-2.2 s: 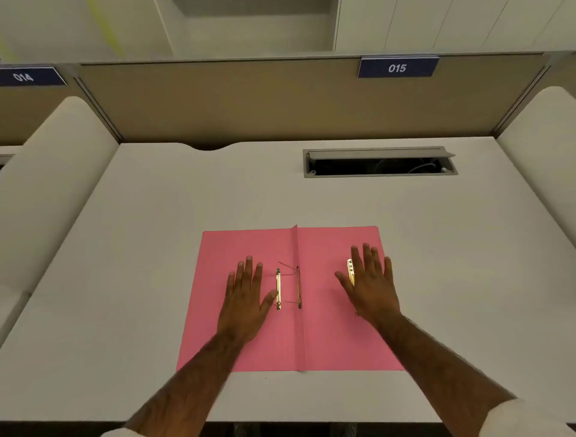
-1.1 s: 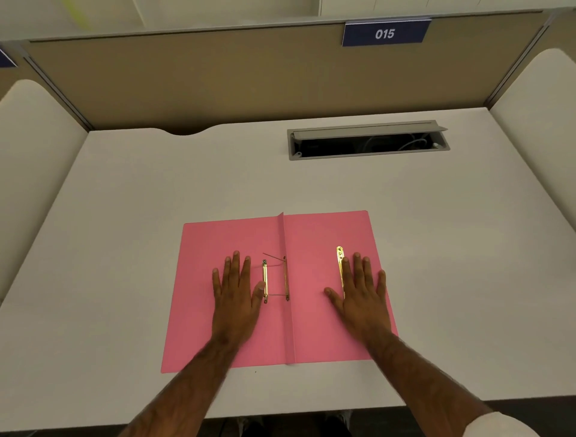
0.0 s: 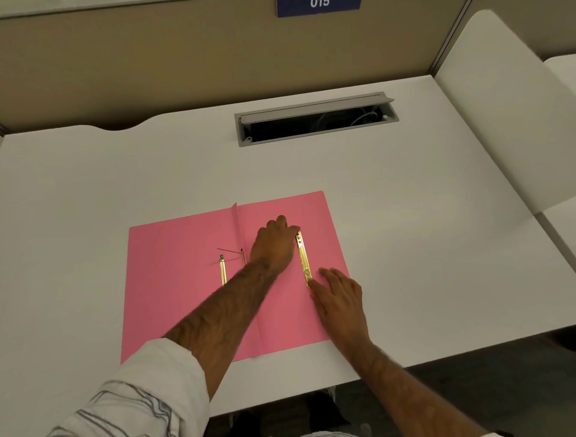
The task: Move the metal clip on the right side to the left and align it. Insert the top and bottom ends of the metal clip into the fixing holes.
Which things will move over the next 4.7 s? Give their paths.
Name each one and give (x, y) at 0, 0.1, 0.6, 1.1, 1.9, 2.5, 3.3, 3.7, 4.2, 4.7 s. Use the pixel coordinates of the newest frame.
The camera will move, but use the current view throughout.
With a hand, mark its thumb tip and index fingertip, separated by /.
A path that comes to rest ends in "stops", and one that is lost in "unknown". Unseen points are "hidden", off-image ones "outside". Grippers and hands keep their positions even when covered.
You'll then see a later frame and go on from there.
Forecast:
gold metal clip bar: (304, 258) (304, 258) (302, 260) (263, 261) (210, 268) (218, 263) (223, 263) (225, 263) stops
left hand: (286, 237)/(296, 223) (288, 237)/(296, 224) (291, 234)/(292, 232) (260, 246)/(254, 243) (216, 260)/(214, 263) (225, 251)/(223, 254) (231, 253)/(227, 256) (235, 252)/(230, 258) stops
right hand: (316, 298)/(316, 283) (315, 296)/(316, 283) (312, 293)/(312, 287) (265, 272)/(268, 264) (235, 253)/(232, 244) (232, 246)/(230, 246) (235, 246)/(233, 244) (247, 280)/(238, 276) (244, 285)/(239, 282) (247, 280)/(236, 274)

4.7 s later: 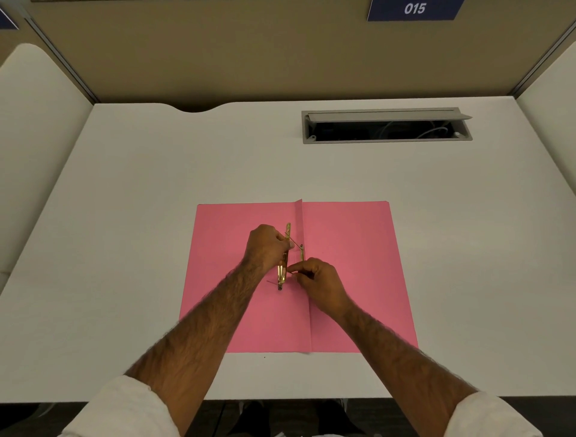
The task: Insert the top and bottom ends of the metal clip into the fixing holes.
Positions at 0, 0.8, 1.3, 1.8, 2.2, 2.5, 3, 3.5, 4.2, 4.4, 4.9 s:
gold metal clip bar: (286, 253) (301, 267) stops
left hand: (293, 244)/(287, 248) (303, 259)/(301, 265) (292, 262)/(291, 250) (306, 298)/(297, 237) (307, 300)/(298, 236) (306, 300)/(298, 236) (305, 301)/(299, 243) (306, 301)/(306, 250) (303, 299)/(306, 252) (302, 299)/(306, 252) (299, 287)/(305, 252)
right hand: (300, 275)/(290, 268) (300, 274)/(307, 273) (307, 272)/(305, 265) (307, 269)/(302, 255) (308, 266)/(304, 255) (303, 245)/(301, 239) (307, 240)/(308, 243) (307, 238)/(304, 239) (304, 236)/(308, 227) (304, 241)/(309, 224) (316, 283)/(308, 278)

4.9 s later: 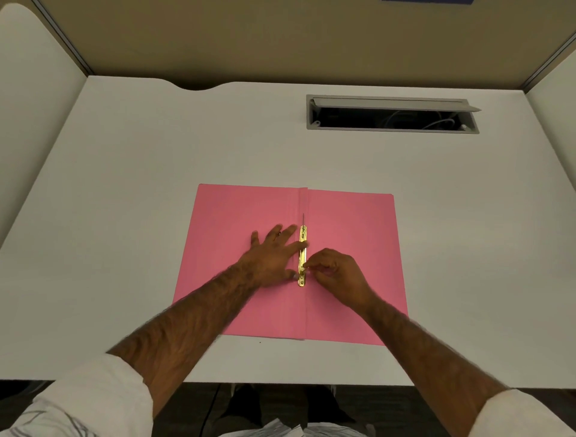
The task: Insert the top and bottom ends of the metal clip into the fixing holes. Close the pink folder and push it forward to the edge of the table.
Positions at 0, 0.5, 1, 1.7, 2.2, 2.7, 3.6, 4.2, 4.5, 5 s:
pink folder: (293, 261) (293, 261) (293, 261) (293, 261) (293, 261) (293, 261) (293, 261) (293, 261) (301, 243) (301, 244)
gold metal clip bar: (302, 256) (303, 256) (302, 256) (302, 256) (303, 256) (302, 256) (303, 257) (306, 252) (308, 237) (308, 236)
left hand: (298, 275)/(305, 239) (297, 266)/(305, 239) (299, 265)/(305, 239) (301, 265)/(305, 239) (299, 266)/(305, 239) (299, 266)/(305, 239) (299, 266)/(304, 238) (303, 261)/(306, 234) (307, 246)/(309, 219) (222, 197)/(227, 183)
right hand: (315, 272)/(307, 266) (313, 277)/(305, 271) (316, 274)/(307, 273) (310, 269)/(305, 267) (309, 286)/(304, 282) (309, 280)/(300, 277) (313, 313)/(303, 292) (314, 277)/(324, 248) (315, 260)/(321, 231) (313, 258)/(315, 231)

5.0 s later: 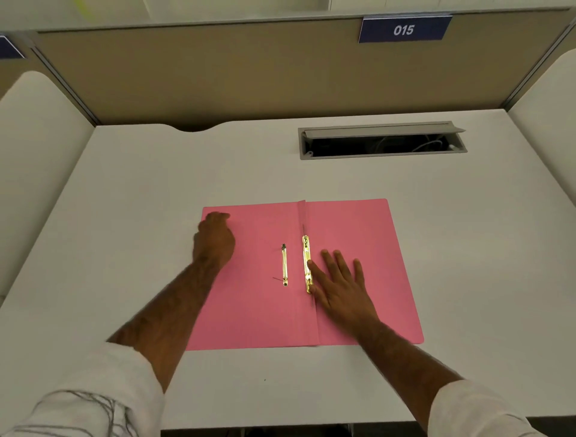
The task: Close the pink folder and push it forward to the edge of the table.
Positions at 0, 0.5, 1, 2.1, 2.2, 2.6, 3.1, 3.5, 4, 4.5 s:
pink folder: (301, 272) (301, 272) (301, 271) (344, 269) (351, 267) (363, 263) (359, 273) (353, 270) (359, 264) (282, 199)
left hand: (221, 230)/(225, 216) (204, 212)/(203, 197) (198, 196)/(199, 194) (297, 209)/(318, 206) (330, 217)/(337, 212) (346, 270)/(330, 242) (342, 296)/(331, 259) (331, 297)/(295, 271) (318, 288)/(317, 277) (232, 225)/(228, 208)
right hand: (313, 286)/(314, 258) (312, 286)/(313, 258) (313, 286)/(314, 258) (314, 217)/(293, 206) (344, 215)/(317, 211) (433, 227)/(391, 238) (422, 281)/(418, 273) (410, 307)/(412, 295) (392, 303)/(405, 286) (328, 226)/(335, 207)

